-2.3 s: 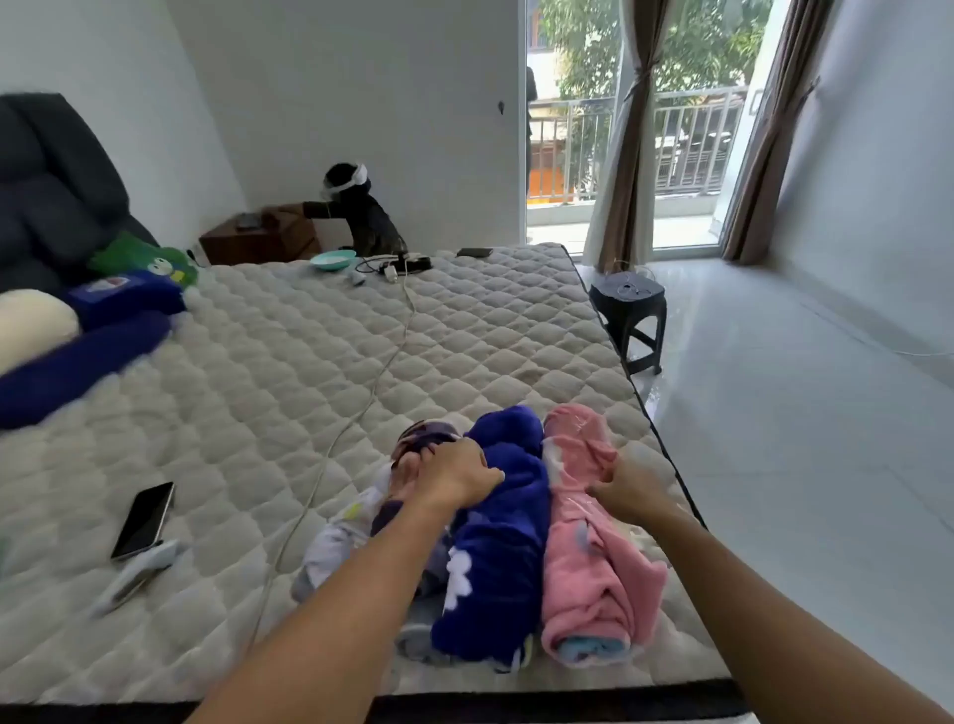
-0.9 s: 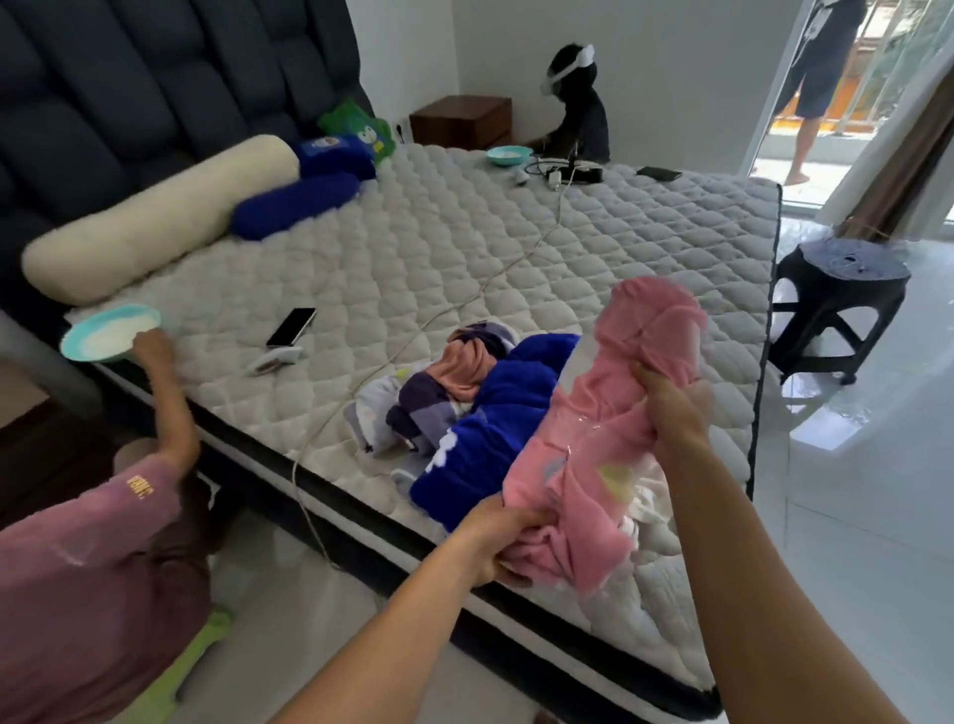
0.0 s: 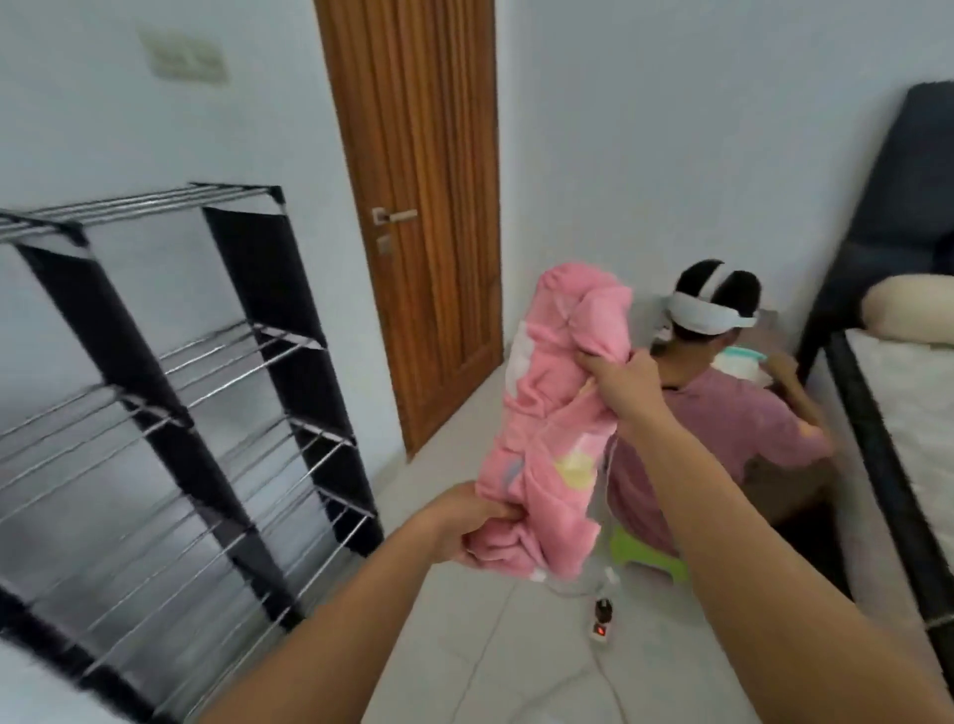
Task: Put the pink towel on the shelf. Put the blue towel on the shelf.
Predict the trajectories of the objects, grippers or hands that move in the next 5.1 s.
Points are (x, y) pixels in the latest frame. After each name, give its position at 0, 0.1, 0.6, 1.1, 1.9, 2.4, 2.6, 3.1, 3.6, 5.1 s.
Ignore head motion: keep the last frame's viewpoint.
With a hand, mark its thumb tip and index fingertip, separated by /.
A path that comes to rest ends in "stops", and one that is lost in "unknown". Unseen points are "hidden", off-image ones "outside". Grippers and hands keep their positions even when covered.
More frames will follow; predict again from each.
pink rolled towel: (555, 421) (495, 401) (337, 351) (259, 314) (273, 327) (265, 320) (268, 314) (259, 305) stops
left hand: (528, 514)/(524, 512) (478, 496)/(469, 491) (372, 413)/(358, 410) (292, 345)/(286, 354) (249, 301)/(249, 311) (247, 309)/(248, 299) (234, 296)/(226, 299) (353, 284)/(358, 282) (637, 447)/(635, 449) outside
right hand: (577, 351)/(609, 353) (504, 338)/(534, 337) (326, 296)/(344, 290) (243, 265)/(249, 258) (248, 286)/(246, 275) (238, 287)/(233, 268) (241, 280)/(236, 257) (394, 287)/(394, 282) (724, 477)/(739, 484) outside

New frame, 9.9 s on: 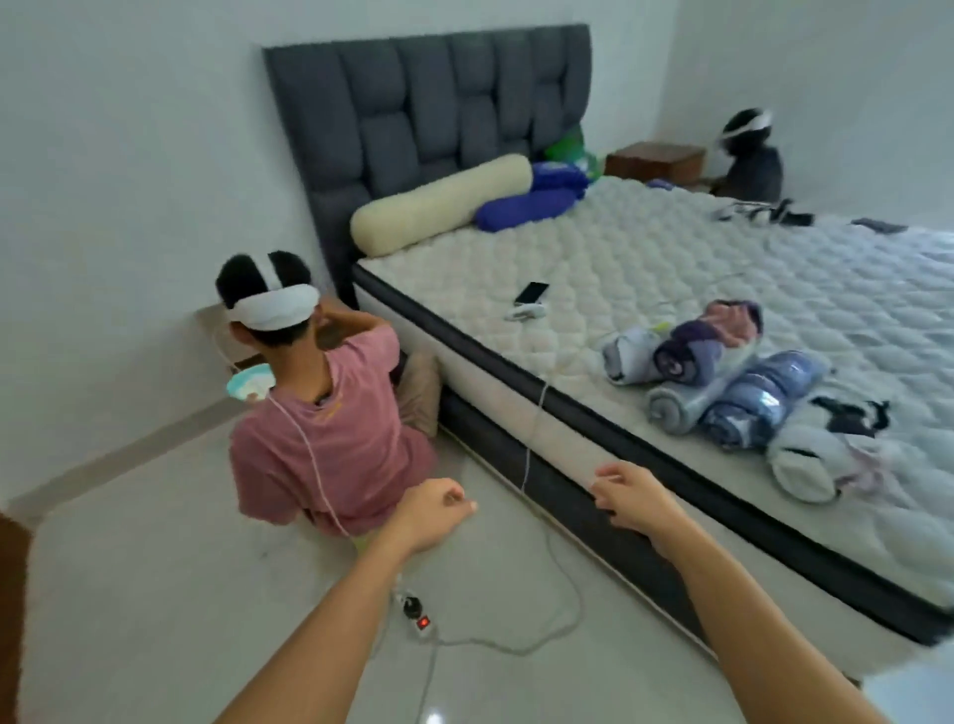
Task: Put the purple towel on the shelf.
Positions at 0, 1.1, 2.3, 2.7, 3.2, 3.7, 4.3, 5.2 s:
purple and peach rolled towel: (711, 337) (711, 337) (689, 309) (552, 310) outside hidden hidden hidden
left hand: (476, 507)/(466, 513) (679, 339)/(659, 352) (657, 304)/(650, 331) (532, 321)/(516, 351) outside unknown
right hand: (588, 482)/(591, 477) (762, 359)/(768, 370) (702, 274)/(717, 280) (549, 262)/(553, 254) outside/(193, 649) unknown

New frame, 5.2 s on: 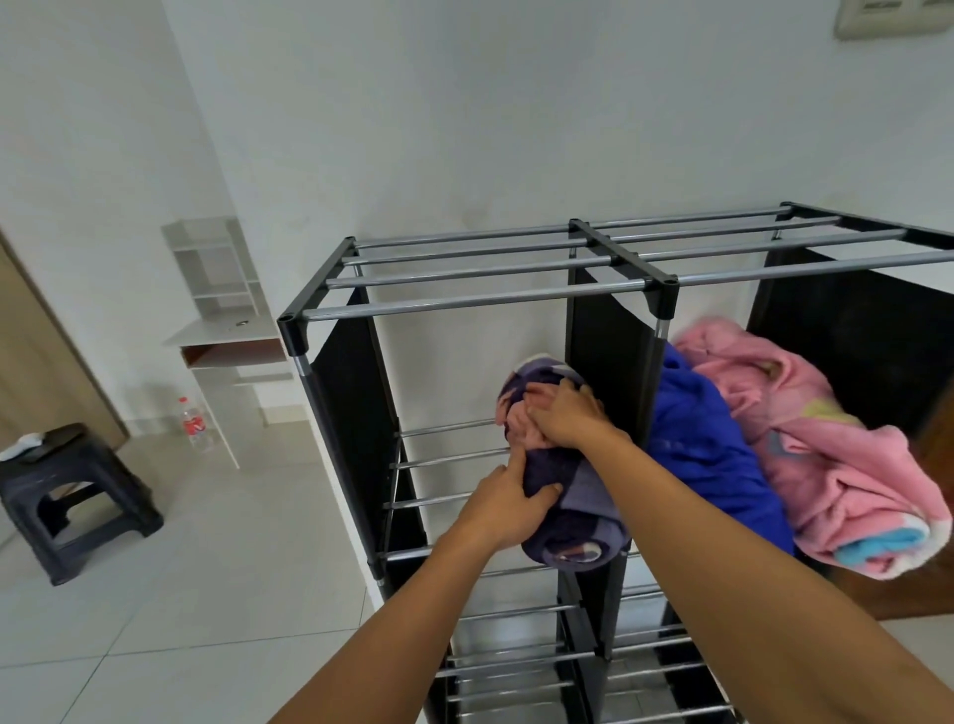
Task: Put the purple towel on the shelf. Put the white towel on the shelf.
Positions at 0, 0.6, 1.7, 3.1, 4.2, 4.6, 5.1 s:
purple and peach rolled towel: (558, 466) (553, 458) hidden hidden hidden (557, 445) (557, 445)
left hand: (559, 483)/(532, 431) (553, 496)/(518, 477) unknown
right hand: (530, 401)/(567, 378) (585, 466)/(586, 440) unknown

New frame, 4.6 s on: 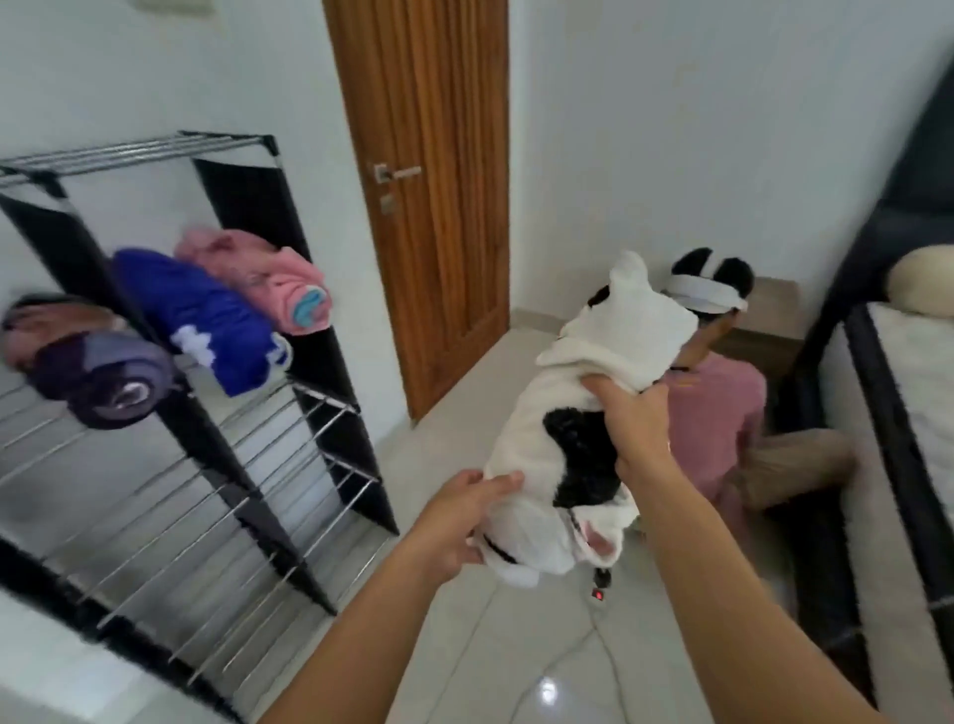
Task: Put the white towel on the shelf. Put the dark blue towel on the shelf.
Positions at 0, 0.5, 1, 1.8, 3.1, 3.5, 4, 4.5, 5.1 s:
white towel with black patches: (581, 425) (135, 397) outside outside outside stops
left hand: (525, 475)/(508, 477) (167, 495)/(167, 492) outside outside (366, 431)/(361, 425) (750, 626)/(747, 613) outside outside outside
right hand: (583, 373)/(625, 365) (77, 383)/(129, 329) outside outside (444, 426)/(443, 423) outside outside outside outside

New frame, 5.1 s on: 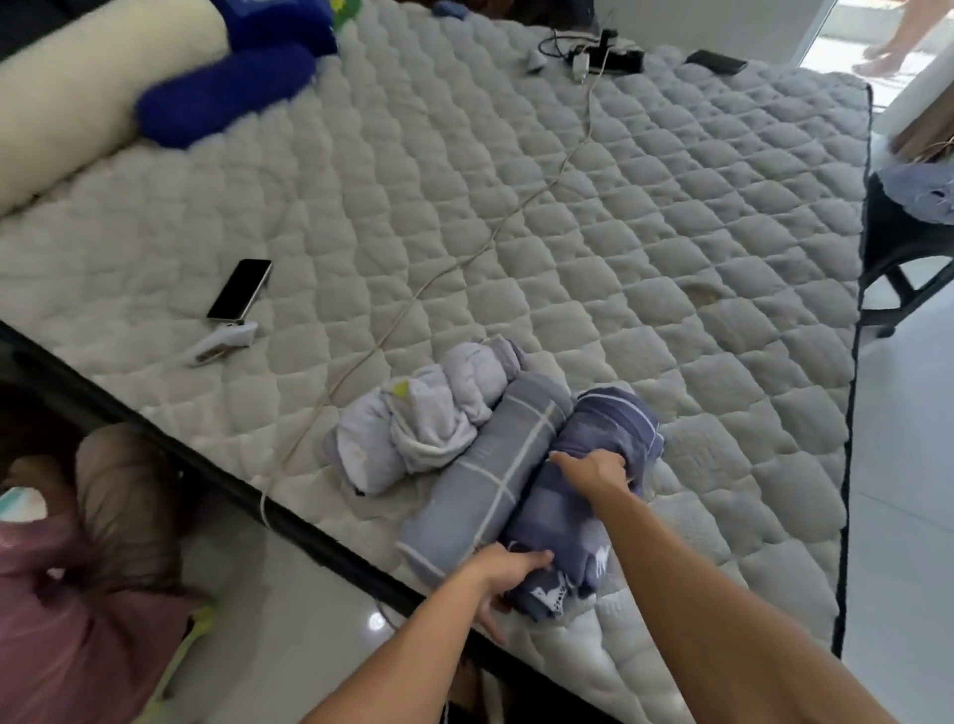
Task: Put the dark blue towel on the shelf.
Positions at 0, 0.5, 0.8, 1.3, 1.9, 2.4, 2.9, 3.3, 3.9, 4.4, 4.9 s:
dark blue patterned rolled towel: (581, 500) (599, 497) (396, 627) hidden hidden hidden hidden hidden hidden hidden hidden
left hand: (555, 551)/(532, 561) (558, 545)/(552, 561) outside unknown
right hand: (553, 443)/(599, 469) (598, 458)/(623, 449) (373, 580)/(418, 519) unknown

